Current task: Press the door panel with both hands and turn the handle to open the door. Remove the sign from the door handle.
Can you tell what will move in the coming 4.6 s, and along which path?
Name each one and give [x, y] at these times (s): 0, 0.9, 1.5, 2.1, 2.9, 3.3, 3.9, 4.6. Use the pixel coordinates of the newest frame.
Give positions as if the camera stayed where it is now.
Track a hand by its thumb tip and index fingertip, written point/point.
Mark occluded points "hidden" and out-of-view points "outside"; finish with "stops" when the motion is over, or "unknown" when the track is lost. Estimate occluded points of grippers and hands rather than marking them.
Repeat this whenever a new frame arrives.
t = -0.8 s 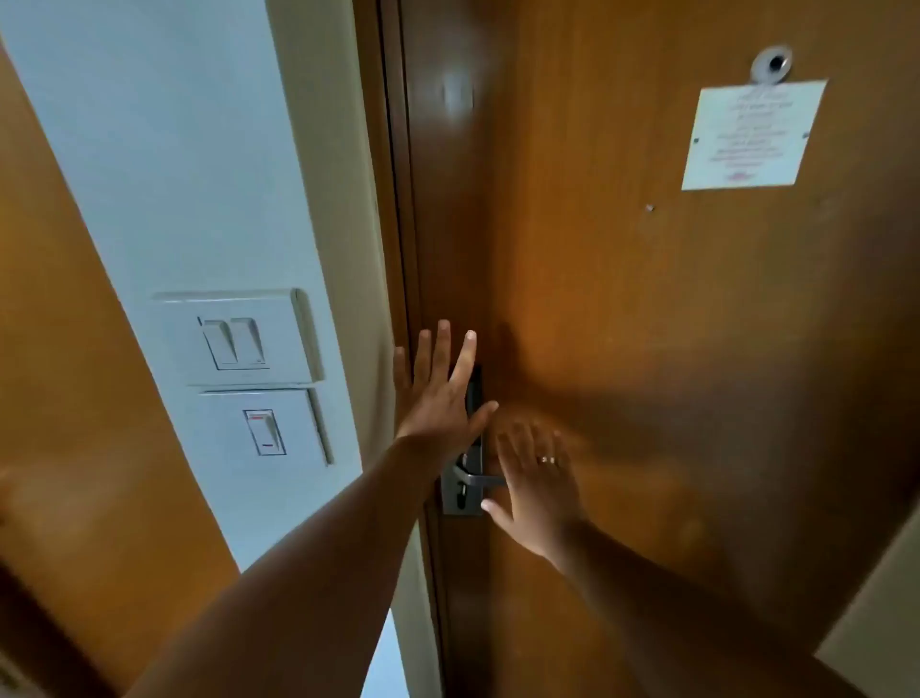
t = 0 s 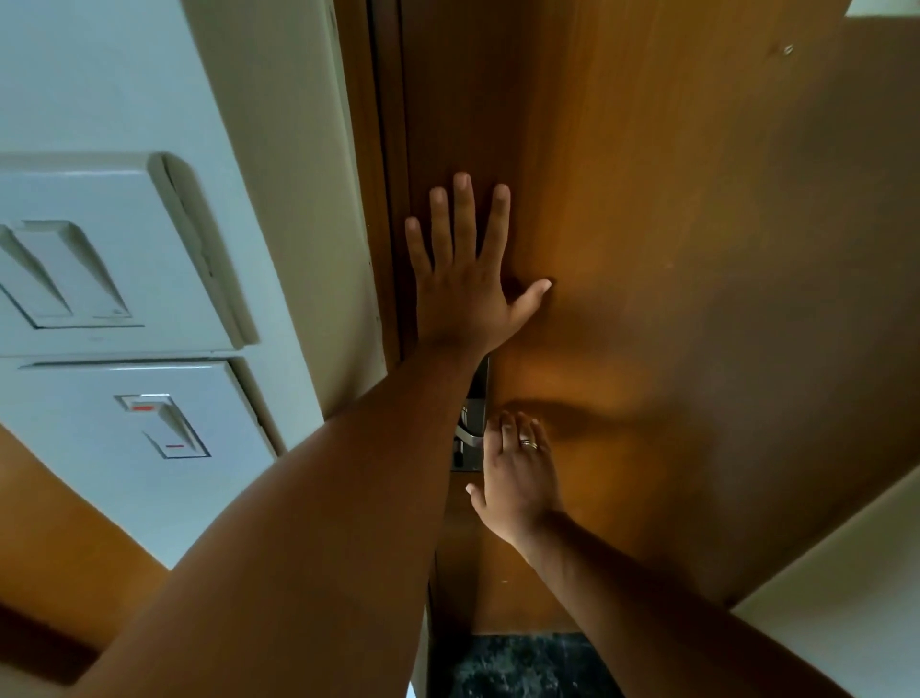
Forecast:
brown wooden entrance door: [647, 259] [643, 264] [672, 284] [748, 370] hidden hidden hidden hidden
silver lever door handle: [477, 440] [476, 443] [486, 478] [518, 612] [562, 593] stops
left hand: [543, 276]/[486, 193] [544, 283]/[485, 196] [555, 305]/[496, 206] [615, 411]/[576, 293] outside outside outside outside
right hand: [469, 492]/[498, 429] [456, 503]/[486, 440] [480, 510]/[503, 477] [514, 640]/[522, 597] unknown

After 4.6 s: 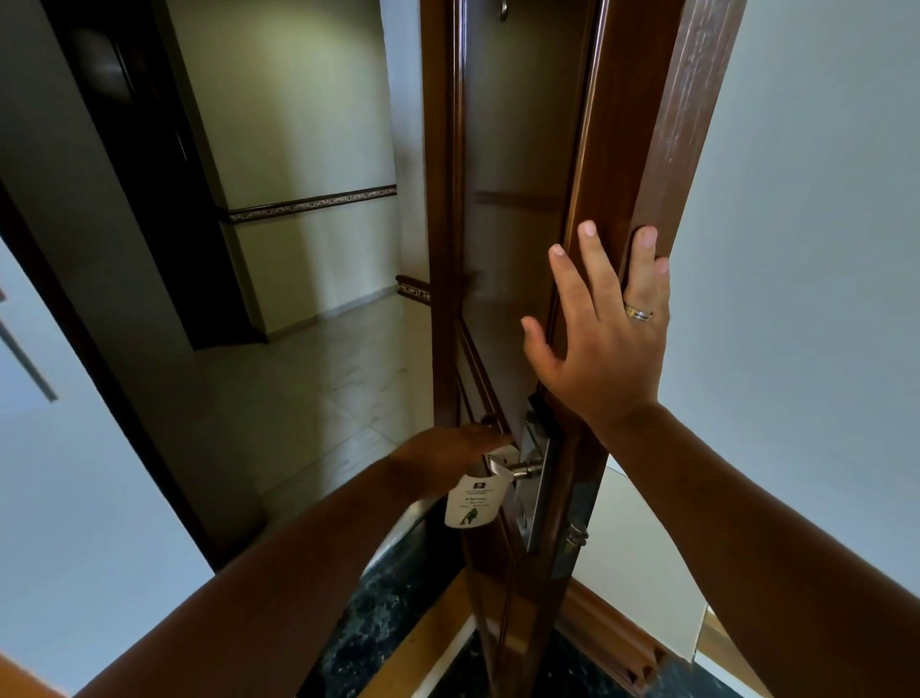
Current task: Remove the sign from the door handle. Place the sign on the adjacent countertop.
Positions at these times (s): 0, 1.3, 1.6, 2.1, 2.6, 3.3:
brown wooden entrance door: [539, 266] [490, 270] [429, 261] [362, 272] [324, 281] [324, 281]
white do-not-disturb door hanger sign: [479, 492] [357, 459] [276, 480] [70, 536] [119, 581] [493, 532]
left hand: [467, 462]/[508, 433] [354, 395]/[350, 391] [258, 407]/[269, 392] outside outside [429, 504]/[427, 503]
right hand: [533, 299]/[565, 237] [458, 312]/[464, 240] [376, 309]/[354, 249] [172, 536]/[162, 451] [239, 548]/[248, 559] [555, 518]/[557, 519]

